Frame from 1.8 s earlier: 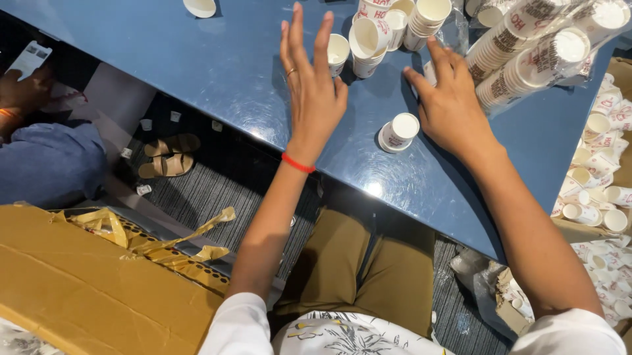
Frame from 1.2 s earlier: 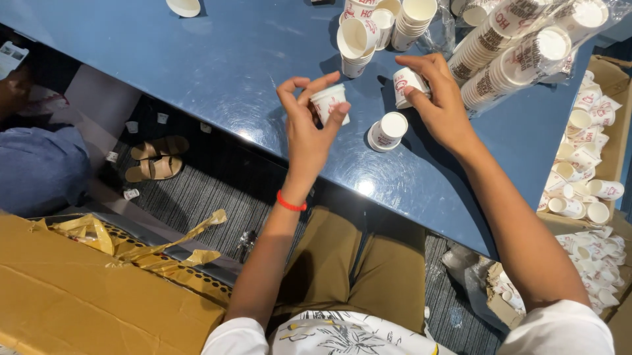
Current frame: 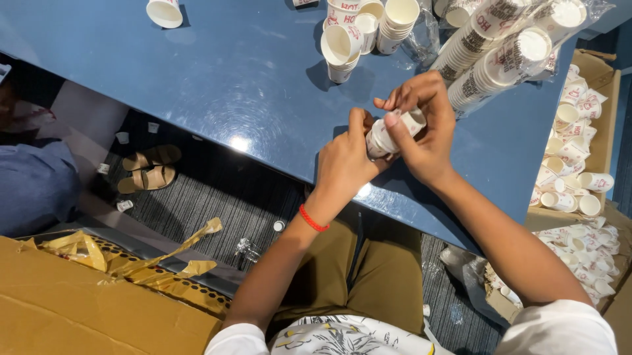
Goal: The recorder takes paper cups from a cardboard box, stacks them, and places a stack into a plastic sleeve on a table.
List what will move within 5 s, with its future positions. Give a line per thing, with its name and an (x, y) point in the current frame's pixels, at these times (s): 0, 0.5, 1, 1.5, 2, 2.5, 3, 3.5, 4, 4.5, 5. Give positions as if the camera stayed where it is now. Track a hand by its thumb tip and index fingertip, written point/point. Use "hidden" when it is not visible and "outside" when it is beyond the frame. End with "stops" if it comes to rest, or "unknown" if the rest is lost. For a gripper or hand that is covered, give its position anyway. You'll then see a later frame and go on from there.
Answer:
stack of white HOT paper cups: (341, 53) (341, 53) (343, 46) (337, 104) (339, 103) (382, 93) (386, 134) hidden hidden hidden hidden
stack of white HOT paper cups: (397, 25) (397, 25) (395, 22) (414, 92) (390, 142) (385, 143) hidden hidden hidden hidden hidden
loosely nested white paper cups: (343, 12) (343, 12) (343, 12) (343, 12) (343, 12) (343, 12) (343, 12) (343, 12) (346, 32) (351, 95) (326, 108)
left hand: (391, 152)/(369, 119) (356, 177)/(345, 109) (351, 80)/(370, 33) (341, 117)/(328, 91) (343, 122)/(331, 85) (356, 122)/(346, 68) (386, 166)/(368, 126) (341, 121)/(331, 82) (354, 40)/(342, 13) (343, 108)/(333, 91) (319, 124)/(318, 112)
right hand: (386, 114)/(402, 109) (404, 116)/(385, 108) (380, 49)/(401, 27) (424, 95)/(432, 72) (382, 154)/(389, 113) (368, 164)/(403, 110) (365, 171)/(400, 105) (381, 164)/(407, 94) (444, 140)/(412, 113) (430, 136)/(402, 122) (449, 132)/(418, 112)

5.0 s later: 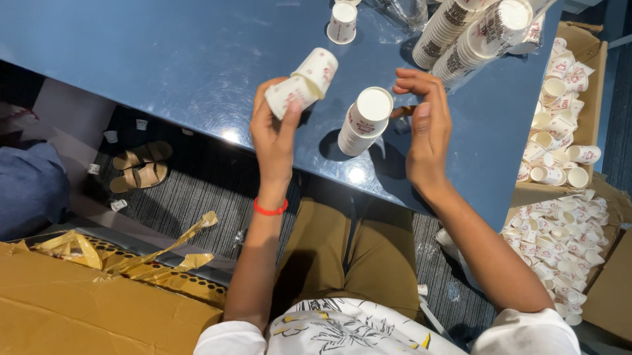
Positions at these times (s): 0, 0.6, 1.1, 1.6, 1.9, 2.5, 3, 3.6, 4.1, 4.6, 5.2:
loosely nested white paper cups: (301, 84) (327, 208) (343, 176) (344, 180) (323, 197) (341, 102) hidden hidden hidden hidden hidden
clear printed plastic sleeve: (400, 14) (400, 14) (400, 14) (400, 14) (400, 14) (400, 14) (400, 14) (403, 47) (417, 201) (371, 255) (351, 275)
left hand: (302, 106)/(301, 94) (306, 185)/(350, 156) (334, 195)/(359, 178) (336, 191)/(354, 168) (316, 197)/(349, 156) (383, 141)/(341, 87) (380, 153)/(363, 114) (354, 174)/(320, 132) (347, 203)/(337, 161) (348, 190)/(336, 175) (379, 213)/(366, 210)
right hand: (430, 104)/(400, 88) (346, 209)/(368, 191) (358, 212)/(392, 183) (367, 198)/(395, 172) (346, 215)/(383, 199) (358, 133)/(377, 100) (380, 51)/(378, 29) (406, 114)/(410, 107) (445, 267)/(450, 270) (451, 322)/(451, 294) (389, 227)/(397, 220)

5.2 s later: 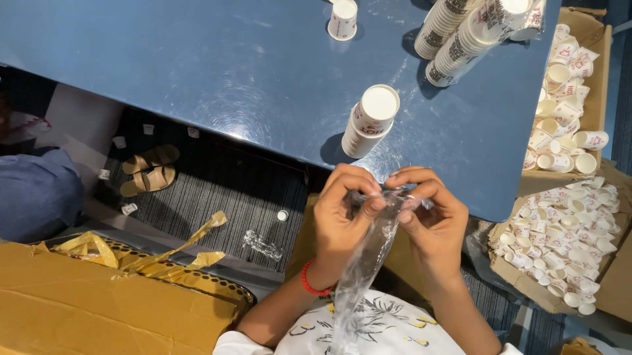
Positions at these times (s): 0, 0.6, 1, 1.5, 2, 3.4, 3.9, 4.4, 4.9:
upside-down stack of white paper cups: (369, 121) (369, 121) (363, 127) (372, 131) (384, 133) (345, 141) (469, 115) (497, 34) (496, 44)
clear printed plastic sleeve: (363, 258) (388, 112) (368, 114) (371, 124) (384, 133) (345, 141) (471, 114) (498, 33) (496, 44)
left hand: (388, 200)/(376, 198) (340, 108)/(350, 87) (346, 165)/(343, 133) (360, 181)/(349, 177) (394, 193)/(379, 190) (325, 142)/(315, 138) (397, 136)/(363, 90) (396, 133)/(383, 88) (354, 206)/(339, 177)
right hand: (398, 213)/(406, 207) (403, 88)/(410, 95) (380, 139)/(389, 125) (374, 179)/(384, 177) (410, 168)/(426, 185) (379, 190)/(419, 158) (459, 143)/(516, 120) (488, 65)/(534, 13) (405, 166)/(465, 119)

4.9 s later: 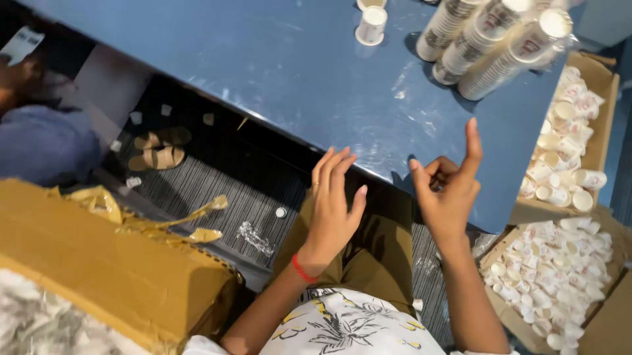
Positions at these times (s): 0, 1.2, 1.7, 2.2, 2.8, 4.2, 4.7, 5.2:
left hand: (361, 189)/(353, 159) outside outside outside/(10, 330) outside/(59, 339) (92, 320)/(11, 304) (32, 349)/outside outside/(17, 312)
right hand: (414, 161)/(475, 121) outside outside outside outside/(45, 316) outside/(1, 290) (3, 344)/(29, 292) (2, 354)/(15, 288)

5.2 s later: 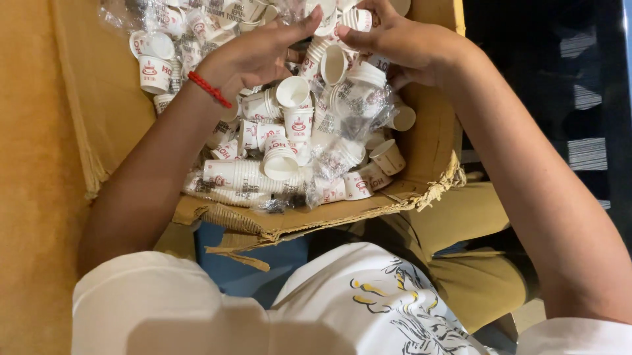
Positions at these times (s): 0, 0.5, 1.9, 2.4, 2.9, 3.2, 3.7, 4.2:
bunch of paper cups and plastic wrap: hidden hidden hidden hidden hidden (361, 12) (369, 32) (354, 50)
left hand: (318, 24)/(317, 16) (340, 39)/(343, 6) (333, 29)/outside unknown
right hand: (342, 37)/(364, 0) (340, 71)/(360, 2) (357, 21)/(363, 8) unknown

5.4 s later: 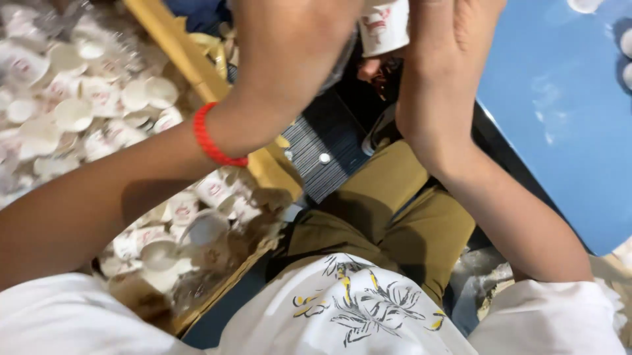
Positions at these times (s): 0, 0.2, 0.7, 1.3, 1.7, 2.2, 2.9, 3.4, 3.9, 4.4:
bunch of paper cups and plastic wrap: (377, 30) (560, 7) outside (580, 4) stops
white HOT paper cup: hidden hidden outside outside (611, 76) (615, 69) outside stops
shallow cardboard box of paper cups: hidden outside outside outside outside outside outside (629, 244) (608, 260) (616, 253)
left hand: outside/(359, 14) outside outside outside (556, 66)/(597, 30) (555, 48)/(549, 36) (620, 109)/outside (626, 93)/outside (630, 96)/outside (616, 105)/outside
right hand: outside/(405, 4) outside (616, 0)/outside (620, 62)/outside (597, 79)/(622, 58) (590, 86)/(631, 62) (570, 220)/(579, 216) (538, 236)/(540, 234) (518, 270)/(516, 265) (578, 216)/(608, 214)

